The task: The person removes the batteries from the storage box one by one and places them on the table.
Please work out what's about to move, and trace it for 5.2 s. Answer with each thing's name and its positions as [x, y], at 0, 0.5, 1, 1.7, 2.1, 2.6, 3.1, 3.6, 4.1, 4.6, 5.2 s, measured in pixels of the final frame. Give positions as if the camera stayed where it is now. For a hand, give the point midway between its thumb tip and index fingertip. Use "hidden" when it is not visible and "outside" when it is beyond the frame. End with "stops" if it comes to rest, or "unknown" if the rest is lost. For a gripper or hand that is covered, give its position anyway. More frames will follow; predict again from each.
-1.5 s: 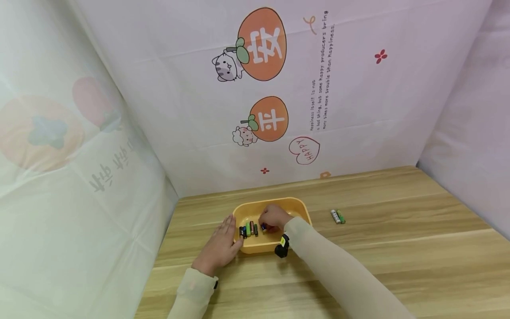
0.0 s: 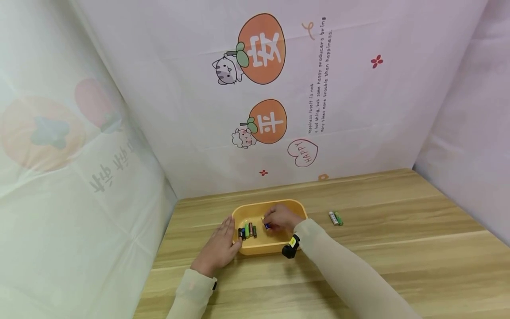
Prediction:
blue battery: [267, 226] [270, 225] [273, 223] [279, 220] [283, 216] [290, 214] [299, 212] [305, 211] [315, 211] [325, 210] [333, 211]
right hand: [268, 220] [271, 220] [274, 219] [279, 215] [284, 212] [292, 208] [300, 206] [307, 205] [317, 204] [326, 203] [335, 203]

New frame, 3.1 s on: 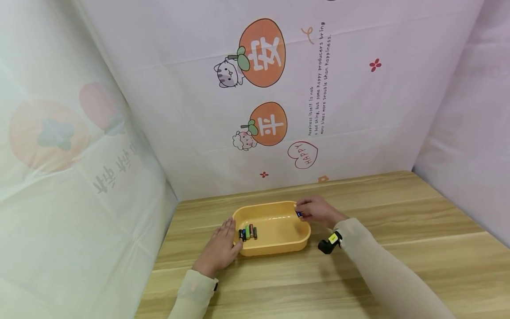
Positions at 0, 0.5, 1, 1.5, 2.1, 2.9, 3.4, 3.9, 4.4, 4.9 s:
blue battery: [299, 214] [305, 213] [315, 212] [325, 212] [333, 212] [341, 216] stops
right hand: [301, 207] [307, 206] [317, 205] [326, 204] [335, 205] [342, 210] [344, 213] stops

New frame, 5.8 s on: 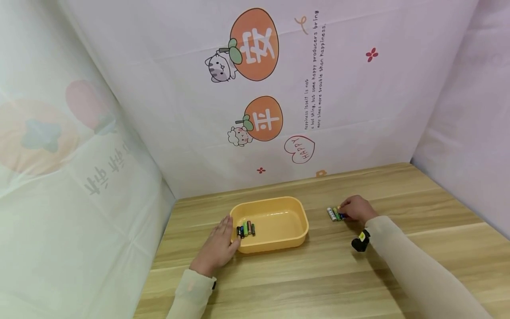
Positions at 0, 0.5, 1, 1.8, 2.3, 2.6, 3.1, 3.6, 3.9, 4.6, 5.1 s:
right hand: [345, 211] [345, 211] [345, 211] [346, 207] [336, 204] [331, 203] [318, 199] [301, 200] [293, 202] [275, 209] [262, 214]

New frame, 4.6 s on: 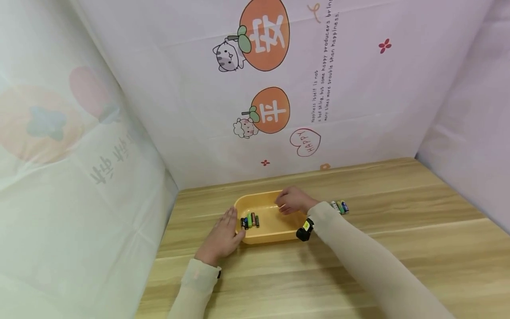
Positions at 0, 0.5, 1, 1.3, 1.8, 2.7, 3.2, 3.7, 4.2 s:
right hand: [280, 203] [268, 208] [268, 212] [266, 212] [260, 218] [260, 221] [262, 221] [264, 219] [266, 219]

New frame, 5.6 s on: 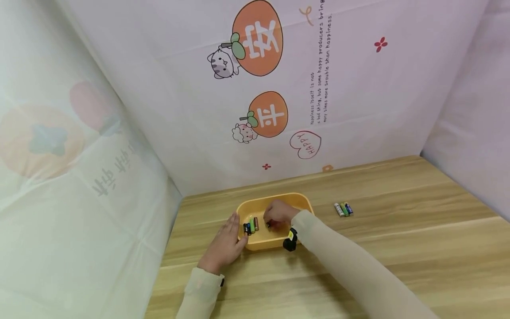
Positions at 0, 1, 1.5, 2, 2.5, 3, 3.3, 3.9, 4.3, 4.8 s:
black and copper battery: [269, 223] [275, 223] [279, 220] [285, 218] [289, 215] [298, 210] [303, 206] [313, 206] [323, 205] [338, 202]
right hand: [269, 220] [276, 218] [279, 216] [285, 214] [290, 210] [299, 205] [304, 201] [315, 201] [324, 199] [339, 198]

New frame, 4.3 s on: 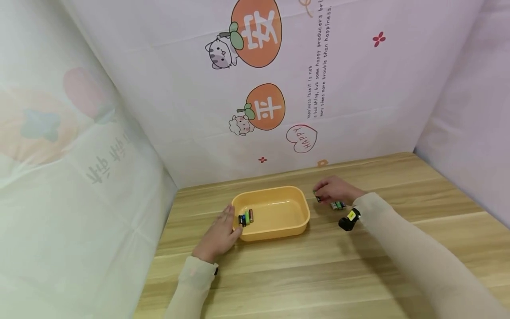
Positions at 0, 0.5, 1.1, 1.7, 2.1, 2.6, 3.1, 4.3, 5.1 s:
black and copper battery: [318, 198] [333, 196] [346, 198] [347, 202] [347, 202] [346, 203] [346, 202] [345, 202] hidden
right hand: [319, 193] [334, 192] [348, 194] [351, 199] [350, 198] [349, 198] [349, 198] [343, 189] [318, 185]

